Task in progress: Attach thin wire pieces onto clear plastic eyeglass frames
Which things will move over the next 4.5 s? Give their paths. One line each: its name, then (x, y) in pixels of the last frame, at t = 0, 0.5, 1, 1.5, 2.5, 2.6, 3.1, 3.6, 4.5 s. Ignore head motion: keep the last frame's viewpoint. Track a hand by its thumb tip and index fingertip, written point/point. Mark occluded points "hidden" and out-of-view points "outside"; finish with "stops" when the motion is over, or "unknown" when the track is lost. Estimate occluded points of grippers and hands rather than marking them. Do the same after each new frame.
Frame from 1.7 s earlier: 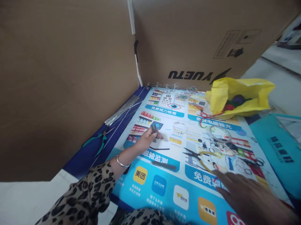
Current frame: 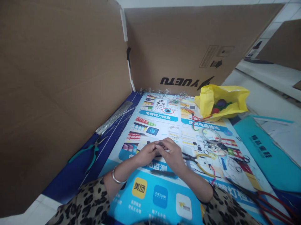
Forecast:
bundle of thin metal wires: (161, 146) (161, 146) (161, 146) (165, 144) (167, 140) (165, 141) (158, 143) (150, 134) (149, 135)
second bundle of thin metal wires: (162, 173) (162, 173) (162, 173) (162, 173) (162, 173) (162, 173) (162, 173) (159, 172) (167, 165)
left hand: (162, 148)/(167, 148) (159, 148)/(162, 152) (162, 149)/(166, 150) (149, 146)/(157, 138) (155, 142)/(159, 141) (159, 144)/(162, 141) (158, 143)/(161, 142) (150, 137)/(154, 137) (151, 137)/(154, 138)
right hand: (158, 145)/(156, 145) (160, 145)/(159, 146) (160, 147)/(158, 147) (163, 143)/(162, 145) (162, 143)/(165, 150) (162, 144)/(164, 149) (161, 149)/(162, 148) (165, 175)/(163, 178) (171, 169)/(166, 170)

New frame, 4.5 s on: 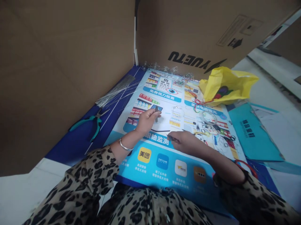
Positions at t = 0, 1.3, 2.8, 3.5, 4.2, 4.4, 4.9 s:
bundle of thin metal wires: (158, 110) (164, 121) (170, 127) (167, 123) (157, 107) (165, 119) (167, 125)
second bundle of thin metal wires: (171, 138) (178, 136) (172, 131) (169, 131) (171, 131) (174, 133) (174, 131)
left hand: (159, 112)/(162, 114) (170, 125)/(172, 125) (172, 129)/(173, 130) (171, 126)/(174, 128) (159, 107)/(162, 109) (167, 121)/(170, 124) (169, 128)/(171, 127)
right hand: (175, 141)/(170, 142) (175, 136)/(172, 137) (170, 133)/(168, 136) (172, 134)/(169, 136) (172, 134)/(171, 137) (173, 134)/(172, 138) (175, 134)/(175, 140)

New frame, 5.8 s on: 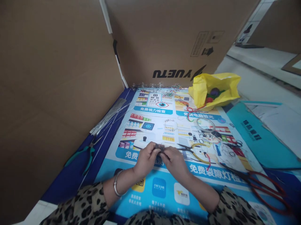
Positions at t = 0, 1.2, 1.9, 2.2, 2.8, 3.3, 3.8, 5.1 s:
bundle of thin metal wires: (157, 147) (158, 146) (155, 150) (155, 153) (158, 160) (153, 148) (143, 139) (146, 147)
left hand: (158, 148)/(159, 151) (159, 148)/(161, 148) (158, 149)/(161, 150) (157, 152)/(162, 150) (157, 158)/(163, 156) (154, 149)/(158, 149) (146, 138)/(146, 138) (153, 150)/(154, 148)

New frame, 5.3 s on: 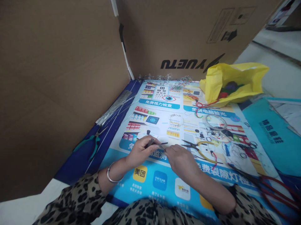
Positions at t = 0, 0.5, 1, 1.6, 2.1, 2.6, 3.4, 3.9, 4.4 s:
bundle of thin metal wires: (150, 142) (148, 139) (141, 128) (141, 128) (136, 123) (148, 131) (156, 134) (158, 136) (158, 138)
second bundle of thin metal wires: (162, 148) (162, 148) (168, 149) (162, 150) (154, 150) (155, 140) hidden hidden hidden
left hand: (158, 146)/(159, 144) (155, 141)/(154, 146) (147, 131)/(145, 135) (146, 134)/(143, 136) (140, 127)/(139, 130) (152, 134)/(150, 138) (160, 134)/(167, 133) (162, 137)/(168, 135) (162, 137)/(167, 141)
right hand: (167, 153)/(166, 155) (167, 154)/(167, 156) (171, 154)/(174, 159) (164, 154)/(169, 154) (154, 153)/(152, 152) (155, 146)/(155, 144) (161, 139)/(160, 144) (161, 141)/(157, 142) (161, 142)/(158, 143)

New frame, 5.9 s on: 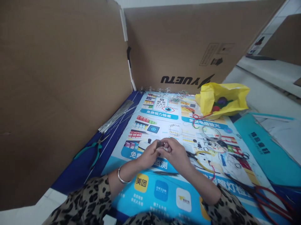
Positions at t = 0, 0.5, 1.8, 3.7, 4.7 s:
bundle of thin metal wires: (162, 146) (160, 146) (186, 151) outside (153, 128)
large red-handled scissors: (254, 193) (254, 193) (258, 193) outside (207, 164)
left hand: (163, 148)/(165, 147) (164, 150)/(163, 136) (187, 156)/(188, 159) outside (155, 130)/(154, 133)
right hand: (159, 147)/(160, 143) (158, 146)/(158, 150) (263, 198)/(247, 185) outside/(285, 171) (211, 173)/(207, 166)

